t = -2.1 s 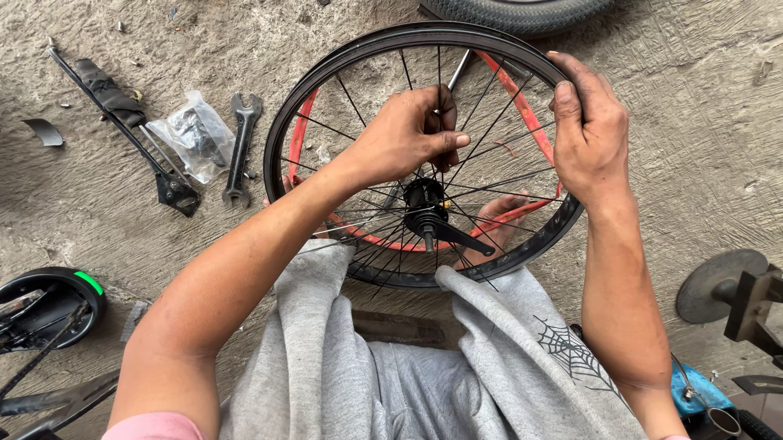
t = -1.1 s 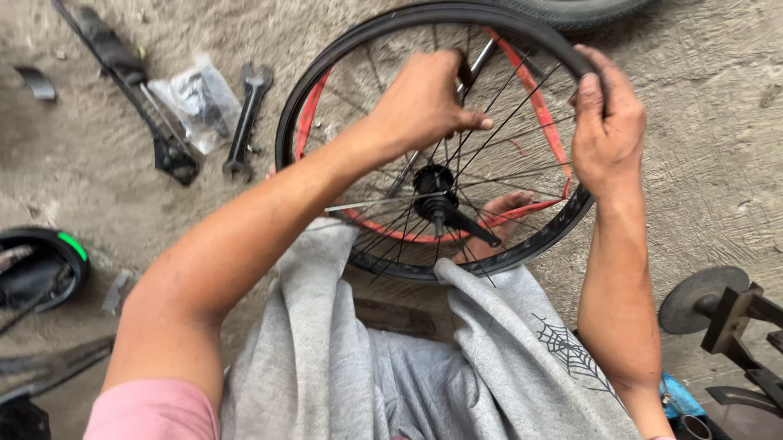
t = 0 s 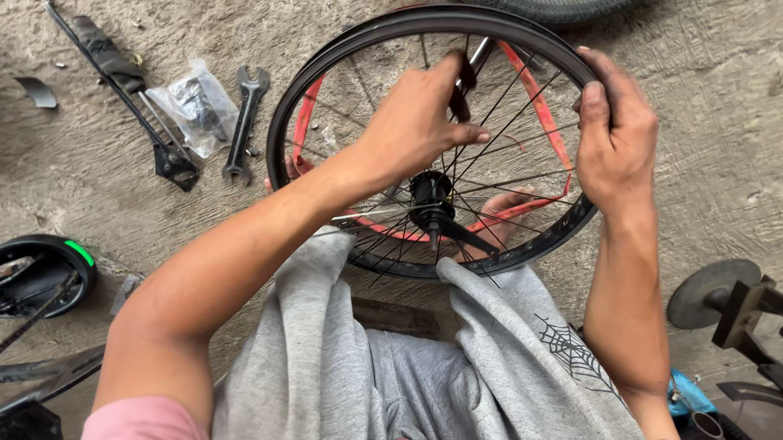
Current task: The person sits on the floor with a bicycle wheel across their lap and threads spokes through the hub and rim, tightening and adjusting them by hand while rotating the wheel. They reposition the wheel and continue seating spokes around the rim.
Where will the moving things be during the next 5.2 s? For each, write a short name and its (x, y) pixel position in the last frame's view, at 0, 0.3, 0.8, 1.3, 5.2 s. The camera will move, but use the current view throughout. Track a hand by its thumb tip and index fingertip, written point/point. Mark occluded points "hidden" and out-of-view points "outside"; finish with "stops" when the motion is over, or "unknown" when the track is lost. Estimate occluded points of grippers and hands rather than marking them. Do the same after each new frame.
left hand: (489, 136)/(459, 84) (486, 147)/(463, 100) (484, 120)/(456, 73) (482, 110)/(458, 62) unknown
right hand: (590, 81)/(585, 57) (591, 99)/(593, 67) (577, 68)/(571, 47) (567, 56)/(559, 38) unknown

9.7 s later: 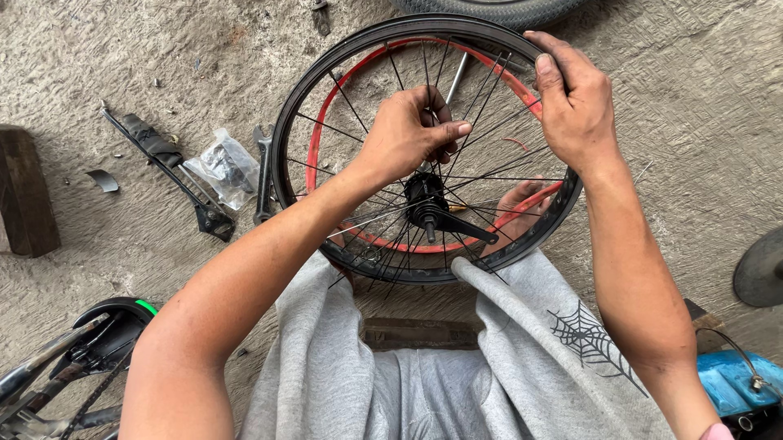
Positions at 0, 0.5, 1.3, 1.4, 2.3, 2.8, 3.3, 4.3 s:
black spoked bicycle wheel: (425, 191) (426, 192) (425, 193) (425, 193) (425, 195) (426, 195) (416, 209) (409, 253)
left hand: (466, 125)/(449, 124) (467, 120)/(452, 122) (464, 121)/(452, 128) (462, 121)/(453, 129) (461, 127)/(458, 138) (460, 125)/(459, 136) (442, 209)/(441, 208) (423, 279)/(421, 286)
right hand: (539, 57)/(531, 36) (542, 60)/(535, 38) (540, 62)/(533, 39) (541, 63)/(534, 40) (549, 73)/(544, 52) (552, 74)/(546, 55) (551, 199)/(560, 148) (613, 291)/(550, 225)

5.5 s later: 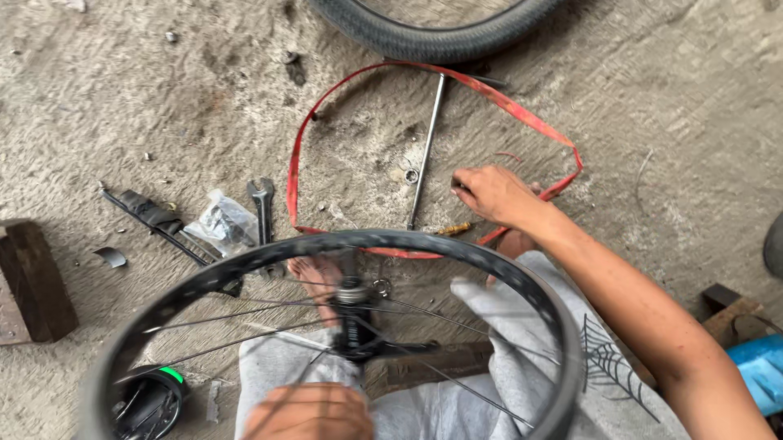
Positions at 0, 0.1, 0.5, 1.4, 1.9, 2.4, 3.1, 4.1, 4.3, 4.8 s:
black spoked bicycle wheel: (352, 328) (333, 327) (243, 312) (263, 327) (269, 313) (247, 335) (278, 299) (311, 261) stops
left hand: (319, 404)/(359, 412) (290, 404)/(339, 415) outside (309, 371)/(312, 351) (335, 368)/(330, 363) (342, 343)/(341, 344) (401, 288)/(338, 230) (416, 256)/(418, 246) (410, 261)/(410, 250) (390, 262)/(393, 269)
right hand: (455, 192)/(461, 184) (457, 192)/(462, 184) (437, 254)/(429, 245) (434, 278)/(424, 273) (430, 293)/(424, 288) (385, 374)/(345, 367) (462, 258)/(496, 225) (532, 203)/(592, 140) (539, 197)/(581, 136) (534, 172)/(559, 133)

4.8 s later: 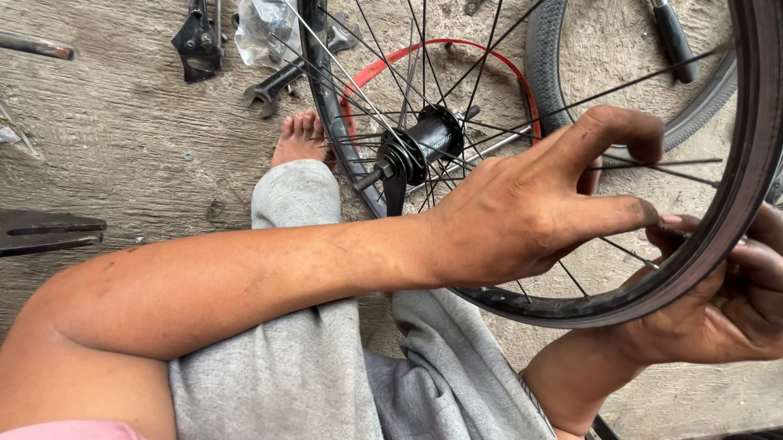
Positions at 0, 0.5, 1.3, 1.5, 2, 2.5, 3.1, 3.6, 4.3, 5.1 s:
left hand: (599, 212)/(634, 221) (637, 219)/(679, 213) (650, 223)/(684, 210) (649, 225)/(680, 211) (653, 232)/(680, 215) (642, 229)/(682, 208) (641, 228)/(679, 206) (645, 236)/(670, 209) (658, 250)/(685, 207) (661, 250)/(670, 218)
right hand: (716, 241)/(726, 234) (723, 230)/(728, 226) (732, 227)/(718, 228) (734, 231)/(711, 232) (735, 242)/(704, 240) (719, 225)/(716, 225) (724, 241)/(699, 227) (720, 231)/(712, 222) (720, 236)/(718, 231) (712, 246)/(725, 240)

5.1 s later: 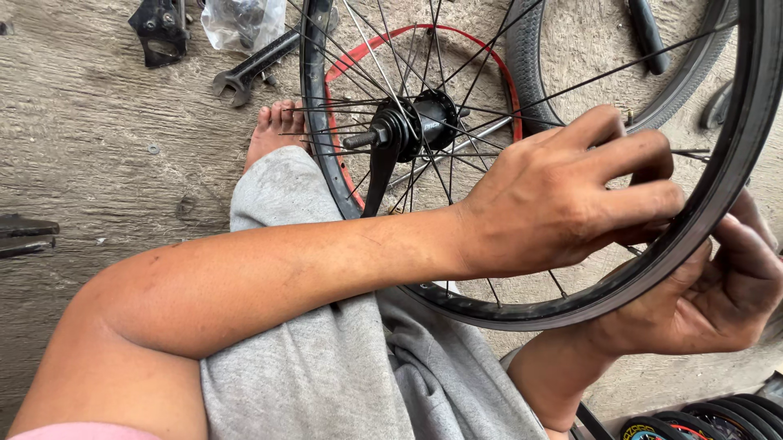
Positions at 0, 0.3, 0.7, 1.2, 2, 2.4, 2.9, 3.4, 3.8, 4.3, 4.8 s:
black spoked bicycle wheel: (422, 123) (421, 124) (420, 124) (418, 125) (416, 125) (419, 127) (446, 133) (431, 122) (432, 114) (420, 117) (421, 117)
left hand: (661, 234)/(672, 203) (660, 234)/(677, 198) (648, 232)/(667, 199) (642, 239)/(662, 200) (643, 243)/(656, 208) (620, 232)/(631, 206) (469, 149)/(486, 129) (471, 150)/(469, 134) (466, 147)/(501, 115) (579, 203)/(613, 179) (624, 233)/(638, 205)
right hand: (708, 230)/(717, 223) (705, 231)/(715, 228) (697, 233)/(713, 230) (694, 230)/(706, 226) (684, 235)/(695, 233) (677, 230)/(694, 226) (666, 227)/(672, 221) (665, 223)/(669, 221) (669, 224)/(673, 221) (669, 228)/(671, 222) (665, 233)/(673, 224)

